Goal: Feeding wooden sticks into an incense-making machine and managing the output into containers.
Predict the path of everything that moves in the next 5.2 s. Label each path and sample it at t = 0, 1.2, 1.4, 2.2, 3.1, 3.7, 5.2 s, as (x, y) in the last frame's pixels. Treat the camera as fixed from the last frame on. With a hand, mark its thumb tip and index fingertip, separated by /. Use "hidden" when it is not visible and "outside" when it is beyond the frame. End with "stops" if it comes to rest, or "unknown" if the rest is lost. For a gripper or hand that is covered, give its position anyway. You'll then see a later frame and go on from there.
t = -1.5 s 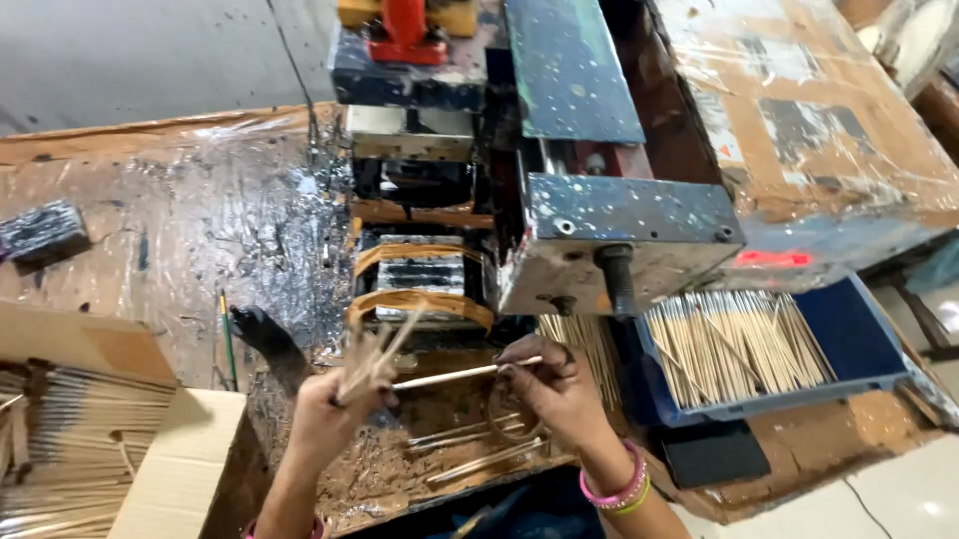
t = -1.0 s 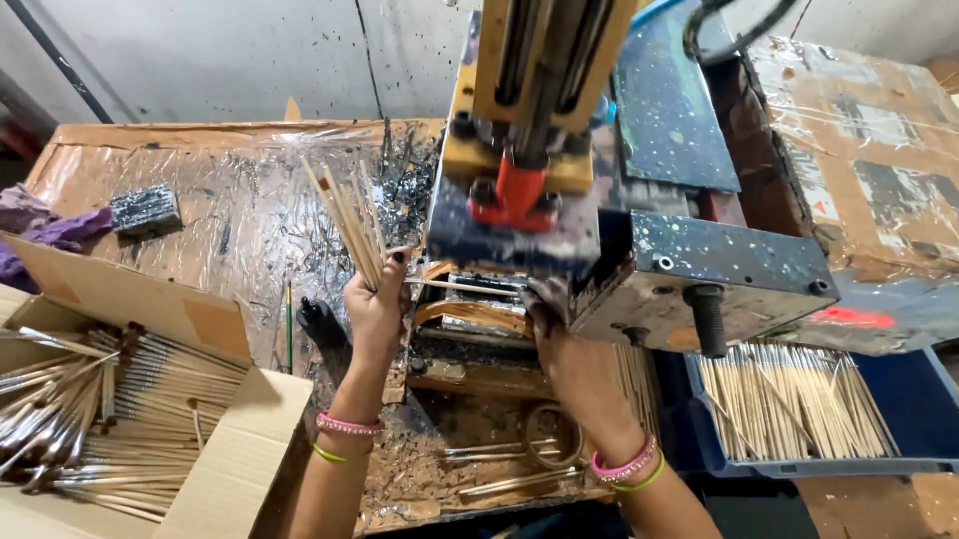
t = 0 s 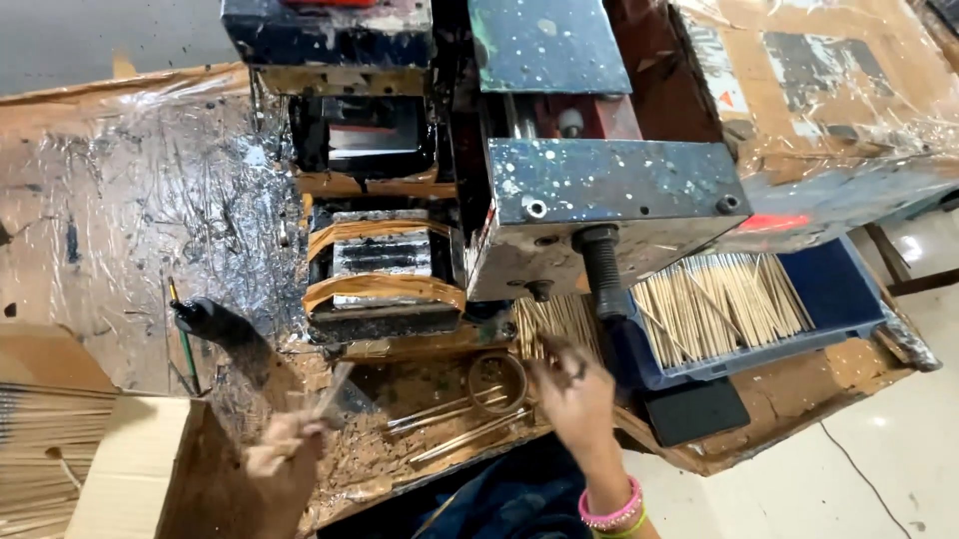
small bunch of wooden-handled brushes: (279, 443) (199, 216) (237, 300) (251, 339) (225, 266) (388, 441) (183, 341)
thin wooden-handled brush: (325, 398) (357, 312) (363, 295) hidden hidden hidden hidden
thin wooden-handled brush: hidden hidden hidden (379, 348) (346, 257) hidden hidden
left hand: (315, 410)/(320, 405) (262, 251)/(291, 282) (273, 319)/(296, 301) (283, 348)/(304, 367) (261, 285)/(286, 304) (373, 413)/(378, 400) (241, 369)/(256, 355)
right hand: (534, 359)/(542, 332) (452, 263)/(448, 233) (461, 304)/(452, 289) (454, 349)/(448, 342) (456, 280)/(447, 243) (486, 383)/(482, 353) (561, 330)/(565, 314)

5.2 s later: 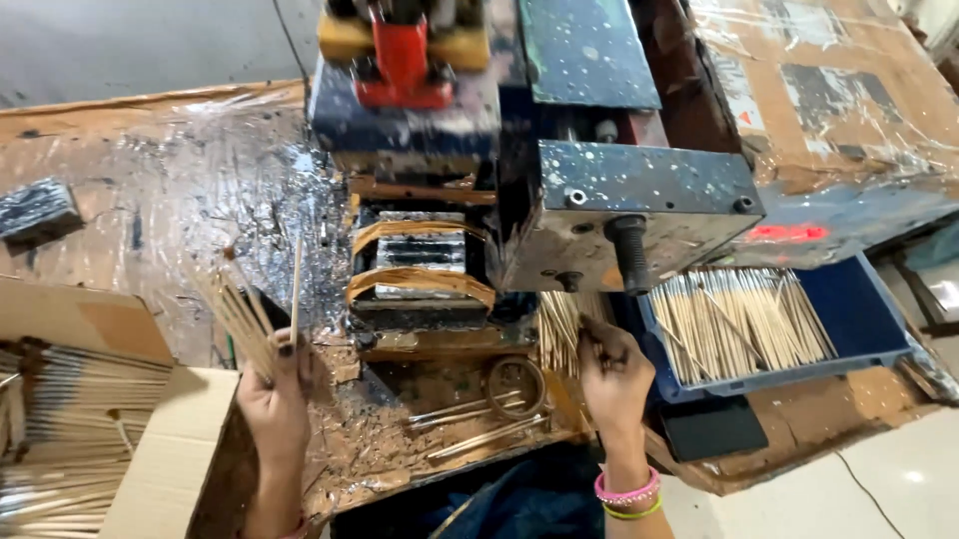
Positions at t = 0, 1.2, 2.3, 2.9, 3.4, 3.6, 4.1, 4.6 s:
small bunch of wooden-handled brushes: (240, 317) (283, 205) (422, 389) (306, 361) (232, 240) (274, 230) (270, 223) (279, 227)
thin wooden-handled brush: hidden hidden (454, 365) (402, 367) (377, 261) (401, 257) (396, 258) (395, 263)
left hand: (288, 347)/(301, 337) (333, 242)/(334, 261) (417, 398)/(422, 380) (346, 361)/(364, 361) (303, 255)/(311, 278) (321, 247)/(328, 270) (307, 251)/(326, 277) (320, 253)/(335, 275)
right hand: (586, 333)/(590, 318) (481, 278)/(473, 248) (446, 390)/(435, 369) (457, 384)/(450, 366) (493, 286)/(448, 251) (492, 291)/(478, 272) (488, 308)/(463, 261) (485, 298)/(461, 257)

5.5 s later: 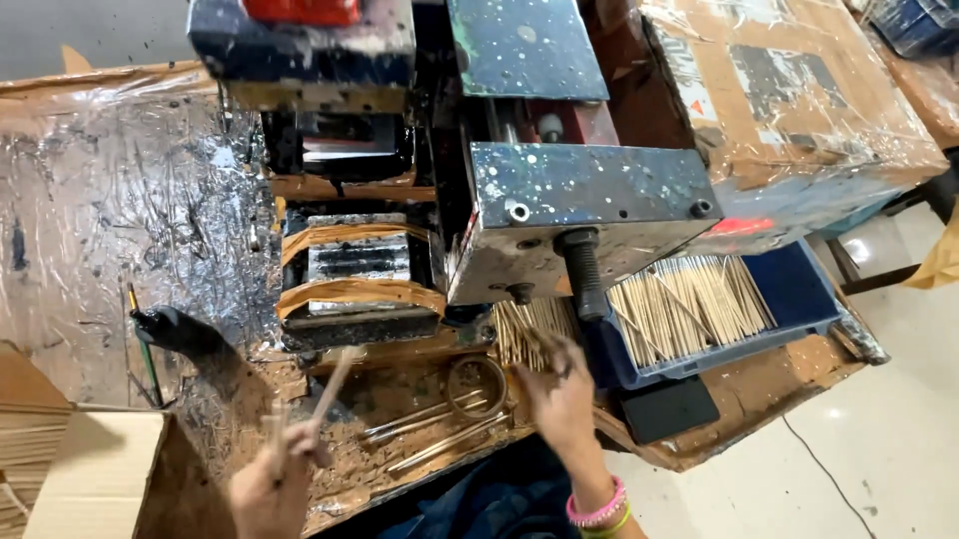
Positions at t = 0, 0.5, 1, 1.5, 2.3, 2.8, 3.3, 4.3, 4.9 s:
small bunch of wooden-handled brushes: (276, 446) (177, 269) (187, 223) (189, 291) (227, 268) (200, 215) hidden hidden hidden
thin wooden-handled brush: (328, 395) (324, 308) (338, 268) (334, 303) hidden hidden hidden hidden hidden
thin wooden-handled brush: hidden hidden hidden hidden (336, 328) (336, 264) (310, 276) hidden hidden
thin wooden-handled brush: hidden hidden hidden hidden hidden hidden hidden (154, 233) (178, 211)
left hand: (300, 442)/(310, 426) (233, 308)/(252, 329) (255, 259)/(259, 286) (226, 322)/(241, 299) (248, 328)/(265, 344) (249, 257)/(255, 273) (257, 324)/(273, 318) (213, 274)/(239, 305) (248, 251)/(260, 281)
right hand: (525, 362)/(530, 344) (410, 324)/(391, 316) (434, 295)/(407, 261) (451, 329)/(440, 314) (410, 334)/(406, 321) (449, 295)/(422, 259) (434, 291)/(439, 288) (417, 305)/(368, 285) (431, 282)/(445, 271)

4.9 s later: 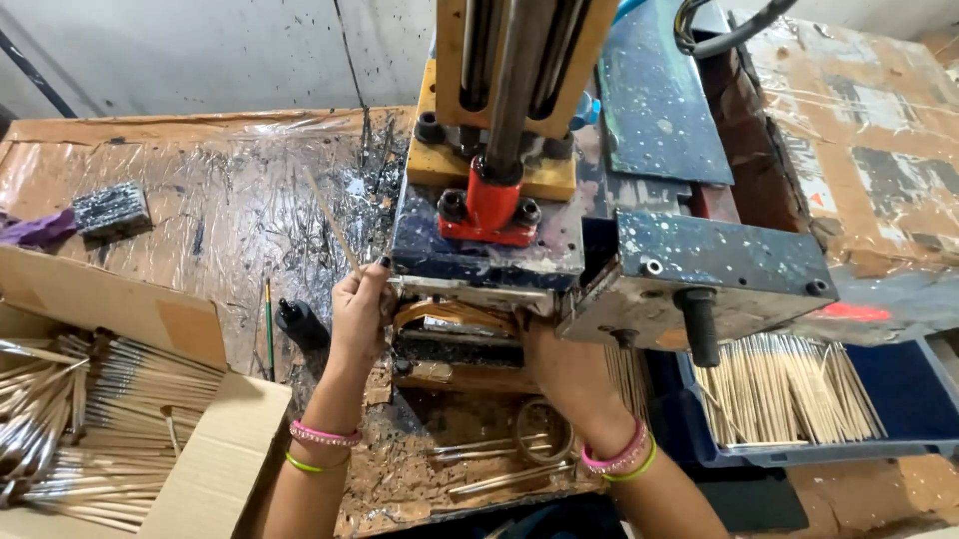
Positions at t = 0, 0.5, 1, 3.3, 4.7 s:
large bunch of wooden-handled brushes: hidden hidden hidden (25, 384) (287, 243)
thin wooden-handled brush: (333, 225) (368, 339) (449, 338) hidden hidden
left hand: (375, 265)/(379, 290) (364, 382)/(374, 368) (381, 328)/(391, 345) (15, 403)/(4, 397) (353, 278)/(349, 266)
right hand: (526, 314)/(539, 307) (635, 380)/(637, 362) (531, 361)/(518, 346) unknown

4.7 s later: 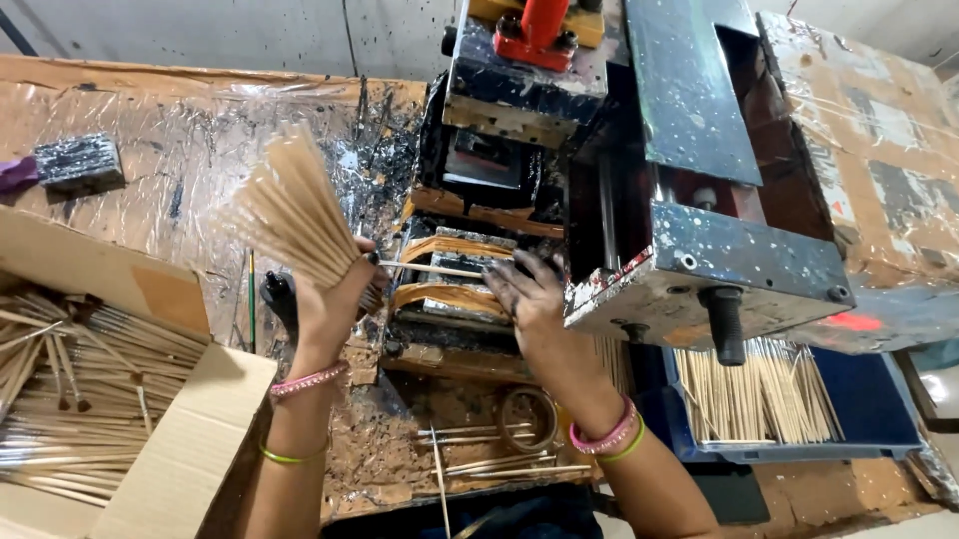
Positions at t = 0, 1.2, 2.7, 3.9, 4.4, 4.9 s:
large bunch of wooden-handled brushes: (304, 217) (288, 375) (283, 275) (317, 213) (306, 247) (373, 388)
left hand: (370, 260)/(367, 246) (361, 396)/(357, 379) (364, 303)/(358, 289) (377, 262)/(378, 248) (375, 281)/(367, 264) (404, 410)/(410, 403)
right hand: (529, 309)/(487, 271) (610, 388)/(621, 371) (541, 333)/(541, 319) (530, 323)/(519, 288) (533, 305)/(546, 288) (594, 389)/(601, 364)

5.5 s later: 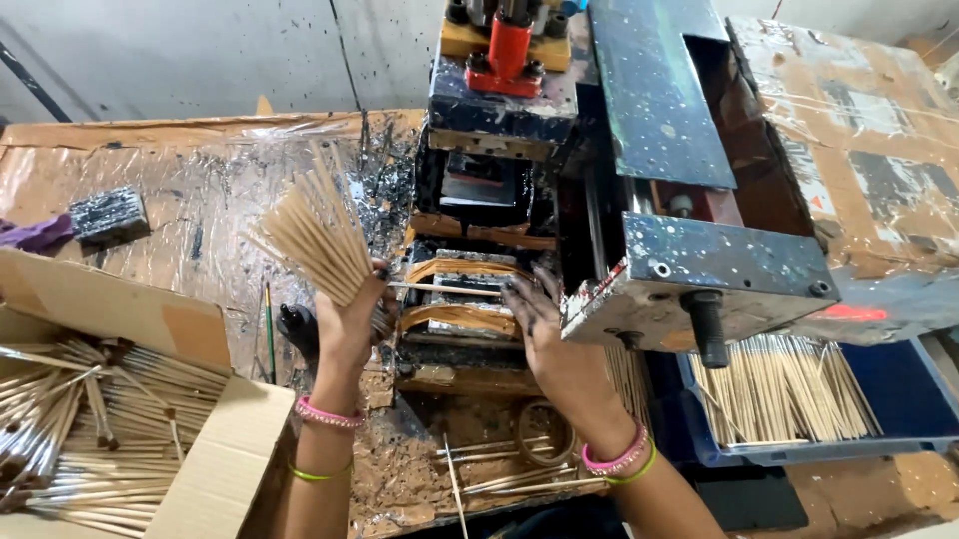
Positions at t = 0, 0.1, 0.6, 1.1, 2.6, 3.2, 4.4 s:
large bunch of wooden-handled brushes: (319, 240) (320, 236) (324, 250) (291, 384) (309, 285) (425, 402) (311, 271)
thin wooden-handled brush: hidden hidden hidden (389, 330) (438, 307) hidden hidden
thin wooden-handled brush: hidden hidden hidden hidden hidden (509, 408) (442, 285)
left hand: (376, 274)/(369, 259) (381, 274)/(381, 265) (378, 280)/(380, 273) (365, 401)/(367, 386) (369, 304)/(364, 292) (419, 427)/(419, 424) (367, 288)/(374, 277)
right hand: (534, 325)/(502, 288) (532, 322)/(513, 290) (532, 318)/(545, 289) (626, 382)/(636, 374) (531, 336)/(531, 315) (551, 407)/(545, 377) (522, 310)/(528, 308)

